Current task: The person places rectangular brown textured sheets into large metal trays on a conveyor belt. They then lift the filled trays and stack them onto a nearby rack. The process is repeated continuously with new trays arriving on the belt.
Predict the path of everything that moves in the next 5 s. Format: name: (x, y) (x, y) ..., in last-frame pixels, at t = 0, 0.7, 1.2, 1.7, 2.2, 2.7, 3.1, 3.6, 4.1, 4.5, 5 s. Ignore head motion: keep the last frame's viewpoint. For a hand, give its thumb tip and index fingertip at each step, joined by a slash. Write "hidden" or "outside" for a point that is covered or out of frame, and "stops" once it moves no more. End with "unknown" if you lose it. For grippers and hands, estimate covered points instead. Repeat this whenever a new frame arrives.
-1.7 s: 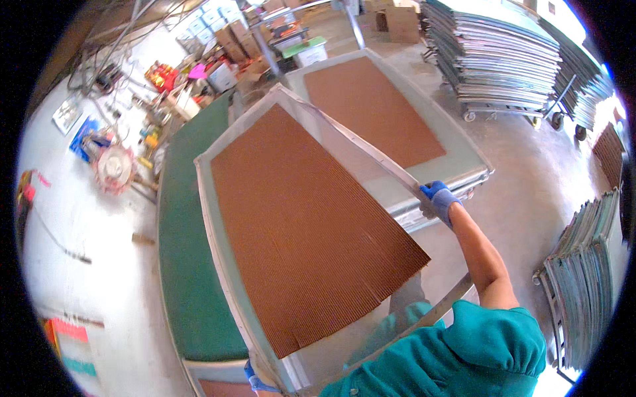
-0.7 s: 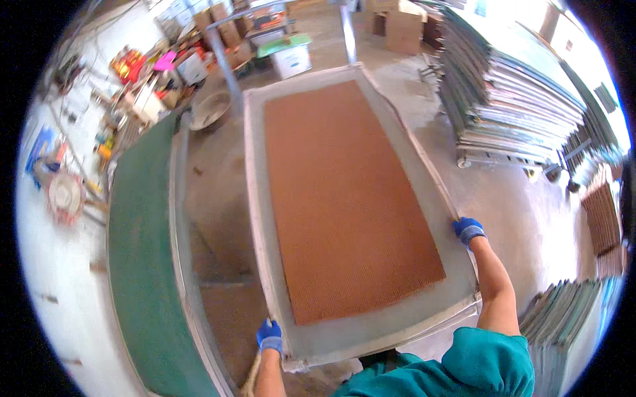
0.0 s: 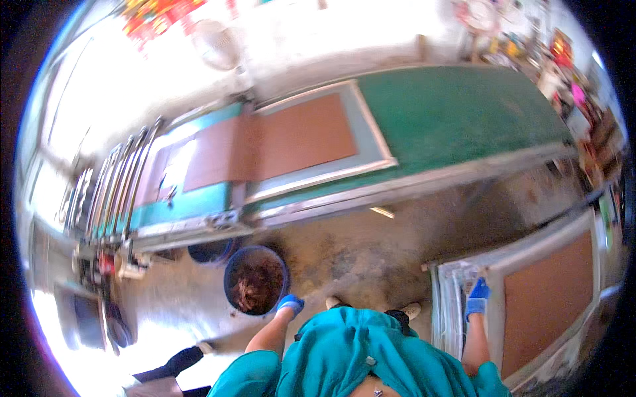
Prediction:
wood-edged mesh tray with brown ribbed sheet: (298, 137) (298, 137) (298, 137) (298, 137) (298, 137) (298, 137) (298, 137) (298, 137) (298, 137) (359, 132) (395, 119)
bunch of brown ribbed scraps: hidden (179, 173) (179, 173) (188, 163) (207, 176) (195, 188) (178, 237) hidden hidden hidden hidden
left hand: (302, 303)/(298, 306) (266, 340)/(271, 339) (189, 238)/(194, 239) (183, 212)/(188, 216) (191, 207)/(196, 213) (183, 210)/(195, 205) (178, 279)/(186, 281) (203, 223)/(209, 224) (260, 119)/(260, 117) (267, 113)/(263, 116) (303, 106)/(303, 114)
right hand: (479, 278)/(472, 281) (277, 227)/(285, 229) (211, 178)/(213, 178) (181, 190)/(176, 187) (195, 141)/(201, 137) (185, 210)/(192, 206) (177, 262)/(176, 254) (300, 201)/(301, 209) (294, 214)/(282, 222) (297, 204)/(293, 213) (413, 208)/(403, 213)

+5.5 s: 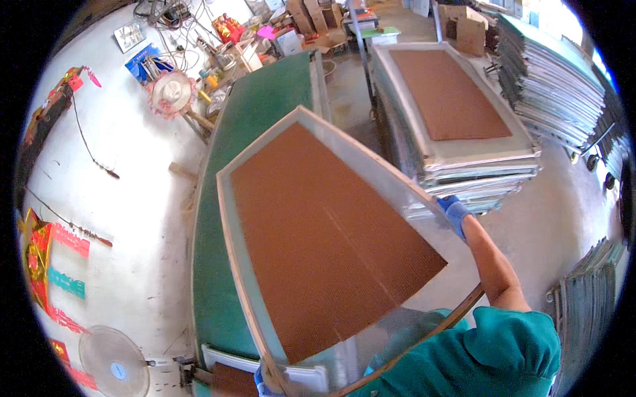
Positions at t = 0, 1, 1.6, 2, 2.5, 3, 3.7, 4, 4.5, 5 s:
wood-edged mesh tray with brown ribbed sheet: (318, 238) (445, 90) (448, 93) (436, 86) stops
left hand: (261, 360)/(271, 355) (374, 136)/(378, 144) (394, 167)/(388, 175) (406, 226)/(406, 234) (473, 355)/(476, 350) (489, 356)/(489, 350) (474, 387)/(472, 383) (476, 374)/(482, 372) outside/(447, 396) outside
right hand: (434, 197)/(434, 209) (517, 99)/(518, 109) (512, 118)/(518, 127) (469, 99)/(470, 103) (422, 253)/(424, 246) (345, 366)/(343, 363) (323, 356)/(323, 353) (328, 372)/(327, 371) outside outside

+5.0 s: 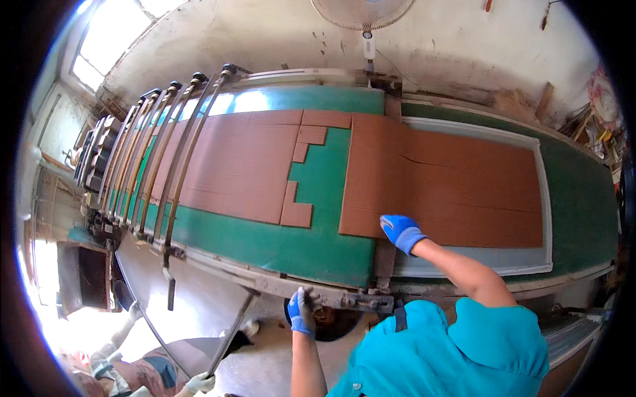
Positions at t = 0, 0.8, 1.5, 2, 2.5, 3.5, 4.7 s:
white-edged mesh tray with brown ribbed sheet: (462, 194) (462, 194) (462, 194) (462, 194) (462, 194) (536, 198) (550, 343)
bunch of brown ribbed scraps: (306, 154) (336, 157) (343, 246) hidden hidden hidden hidden
left hand: (298, 288)/(308, 288) (324, 245)/(315, 247) (324, 270)/(336, 258) (292, 347)/(290, 339) (391, 242)/(387, 234) (442, 110)/(438, 112) (503, 257)/(498, 259)
right hand: (382, 223)/(384, 224) (327, 122)/(334, 107) (332, 274)/(338, 260) (341, 326)/(338, 317) (464, 287)/(455, 292) (499, 283)/(494, 289) outside

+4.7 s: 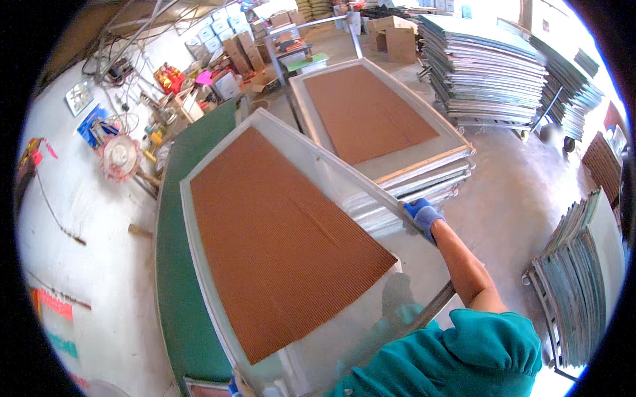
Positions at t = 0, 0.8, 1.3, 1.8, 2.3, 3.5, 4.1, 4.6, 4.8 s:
white-edged mesh tray with brown ribbed sheet: (283, 243) (360, 116) (356, 113) (357, 107) stops
left hand: (232, 366)/(240, 361) (296, 166)/(301, 177) (322, 171)/(318, 182) (304, 174)/(305, 184) outside (431, 373)/(433, 368) outside outside outside
right hand: (401, 203)/(404, 215) (441, 100)/(444, 111) (436, 113)/(445, 115) (324, 179)/(330, 178) (311, 297)/(313, 286) outside outside outside outside

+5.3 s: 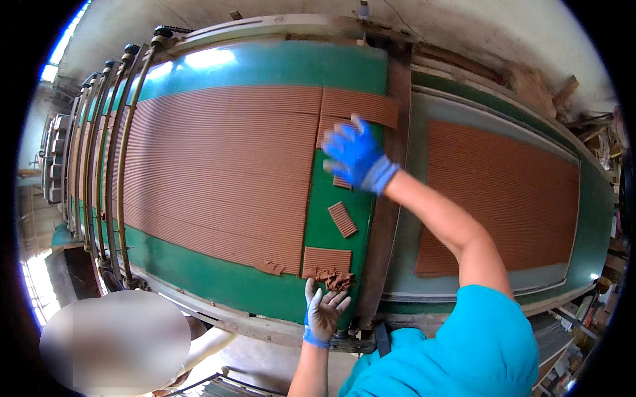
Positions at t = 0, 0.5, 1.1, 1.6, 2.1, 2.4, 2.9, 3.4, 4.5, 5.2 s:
metal-edged mesh tray with brown ribbed sheet: (492, 198) (492, 198) (492, 198) (492, 198) (492, 198) (492, 198) (548, 212) (582, 276) (534, 387) outside
bunch of brown ribbed scraps: (341, 184) (351, 298) hidden hidden hidden hidden hidden hidden hidden hidden
left hand: (320, 292)/(313, 278) (324, 296)/(346, 288) (275, 377)/(278, 370) (297, 373)/(306, 370) (424, 296)/(422, 297) (481, 139)/(478, 128) (481, 94)/(468, 88) (562, 194)/(548, 201) (552, 351)/(544, 347) (542, 370)/(536, 366)
right hand: (328, 162)/(326, 140) (344, 308)/(346, 296) (328, 270)/(324, 265) (387, 321)/(386, 321) (466, 312)/(463, 312) (469, 292)/(461, 299) (497, 295)/(486, 301) (529, 346)/(522, 341) outside outside

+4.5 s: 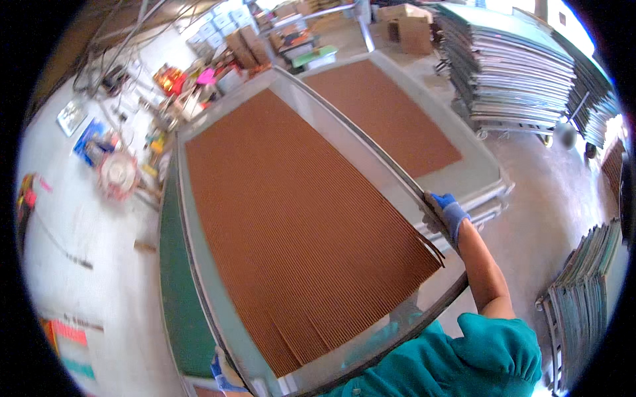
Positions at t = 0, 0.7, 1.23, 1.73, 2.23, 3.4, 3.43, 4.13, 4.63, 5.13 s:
metal-edged mesh tray with brown ribbed sheet: (293, 233) (379, 148) (376, 150) (380, 139) (367, 134) hidden hidden hidden hidden hidden
left hand: (215, 348)/(229, 347) (295, 195)/(305, 202) (300, 220)/(292, 228) (296, 262)/(294, 267) outside outside outside outside outside outside
right hand: (427, 191)/(426, 207) (471, 124)/(472, 136) (463, 135)/(467, 140) (472, 156)/(474, 162) (451, 184)/(460, 169) (232, 356)/(227, 351) (230, 370)/(225, 366) outside outside outside

